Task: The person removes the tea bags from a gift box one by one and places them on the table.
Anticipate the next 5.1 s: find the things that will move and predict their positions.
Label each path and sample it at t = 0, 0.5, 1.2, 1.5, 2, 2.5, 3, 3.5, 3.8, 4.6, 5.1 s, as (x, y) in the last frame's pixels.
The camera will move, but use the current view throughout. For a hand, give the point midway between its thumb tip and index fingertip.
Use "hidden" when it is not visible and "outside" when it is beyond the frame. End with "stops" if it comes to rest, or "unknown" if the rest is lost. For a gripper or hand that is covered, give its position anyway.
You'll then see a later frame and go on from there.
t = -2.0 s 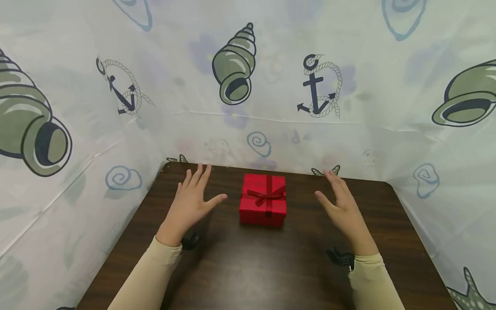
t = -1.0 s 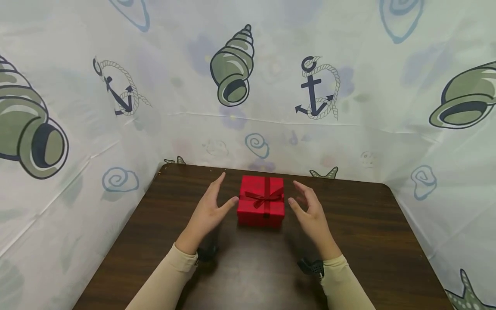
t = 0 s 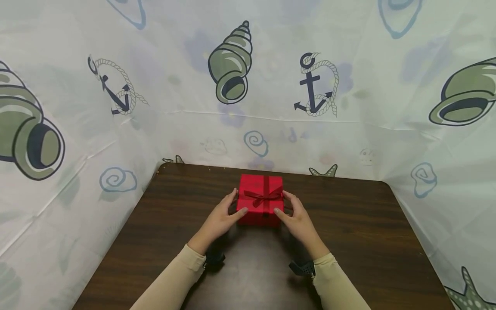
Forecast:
red gift box lid with ribbon bow: (260, 195) (261, 196) (263, 197) (262, 196) (262, 194) (261, 189) (254, 194) (229, 194) (215, 195) (205, 198) (206, 201)
left hand: (236, 198) (237, 200) (239, 202) (239, 201) (239, 199) (238, 196) (229, 203) (204, 205) (189, 205) (181, 206) (182, 207)
right hand: (271, 200) (272, 201) (272, 204) (271, 204) (272, 202) (272, 201) (265, 205) (243, 206) (230, 207) (218, 216) (218, 224)

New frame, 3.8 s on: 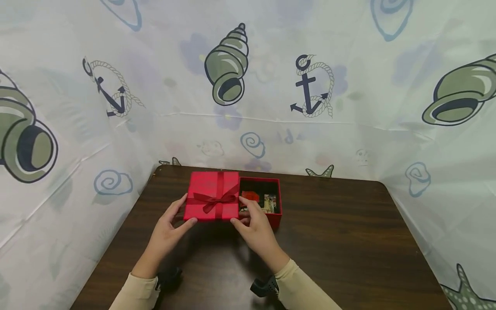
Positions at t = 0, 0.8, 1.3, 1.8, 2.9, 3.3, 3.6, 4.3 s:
red gift box lid with ribbon bow: (212, 196) (202, 200) (203, 203) stops
left hand: (186, 207) (177, 208) (178, 209) (177, 210) (180, 212) (181, 211) (181, 211) (169, 210)
right hand: (227, 208) (215, 218) (215, 226) stops

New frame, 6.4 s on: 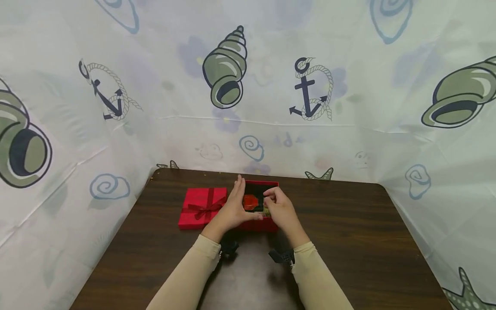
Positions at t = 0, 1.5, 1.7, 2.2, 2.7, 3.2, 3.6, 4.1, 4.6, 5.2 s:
orange tea bag packet: (251, 202) (251, 202) (248, 202) (247, 201) (254, 191) (252, 191) (258, 190) (268, 203) (311, 194) (309, 198)
right hand: (258, 196) (244, 198) (244, 195) (243, 197) (255, 185) (253, 185) (257, 189) (268, 199) (311, 195) (306, 198)

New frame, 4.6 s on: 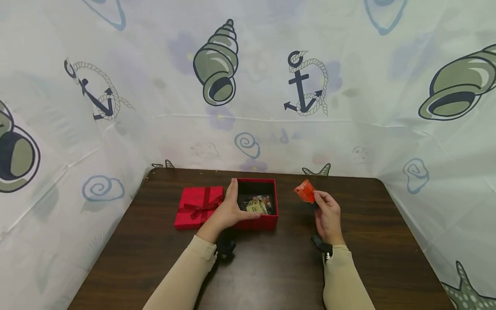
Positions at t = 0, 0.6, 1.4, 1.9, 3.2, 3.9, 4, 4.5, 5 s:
orange tea bag packet: (306, 192) (304, 196) (297, 195) stops
right hand: (307, 192) (303, 196) (291, 201) (289, 202) (292, 193) (256, 197) (253, 197) (250, 195) (243, 196)

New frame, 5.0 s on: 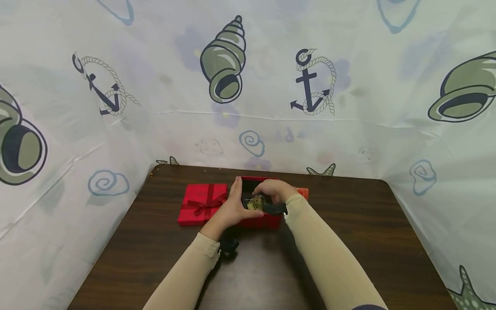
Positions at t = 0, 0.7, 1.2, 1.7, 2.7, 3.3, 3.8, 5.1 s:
green patterned tea bag packet: hidden hidden (250, 198) (255, 199) (258, 194) (267, 196) (284, 195) (325, 201)
right hand: (247, 194) (244, 200) (245, 197) (246, 186) (257, 178) (266, 184) (283, 186) (319, 198)

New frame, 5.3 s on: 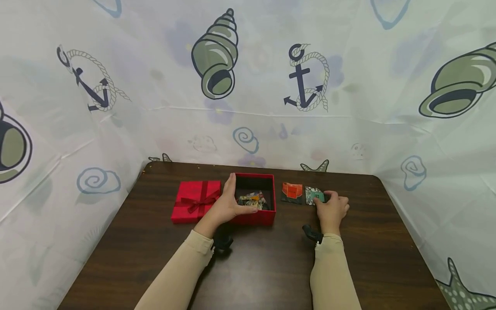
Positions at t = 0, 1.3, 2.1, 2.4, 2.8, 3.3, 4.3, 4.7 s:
right hand: (314, 195) (331, 196) (293, 188) (261, 184) (240, 175) (240, 177) (232, 190) (237, 198)

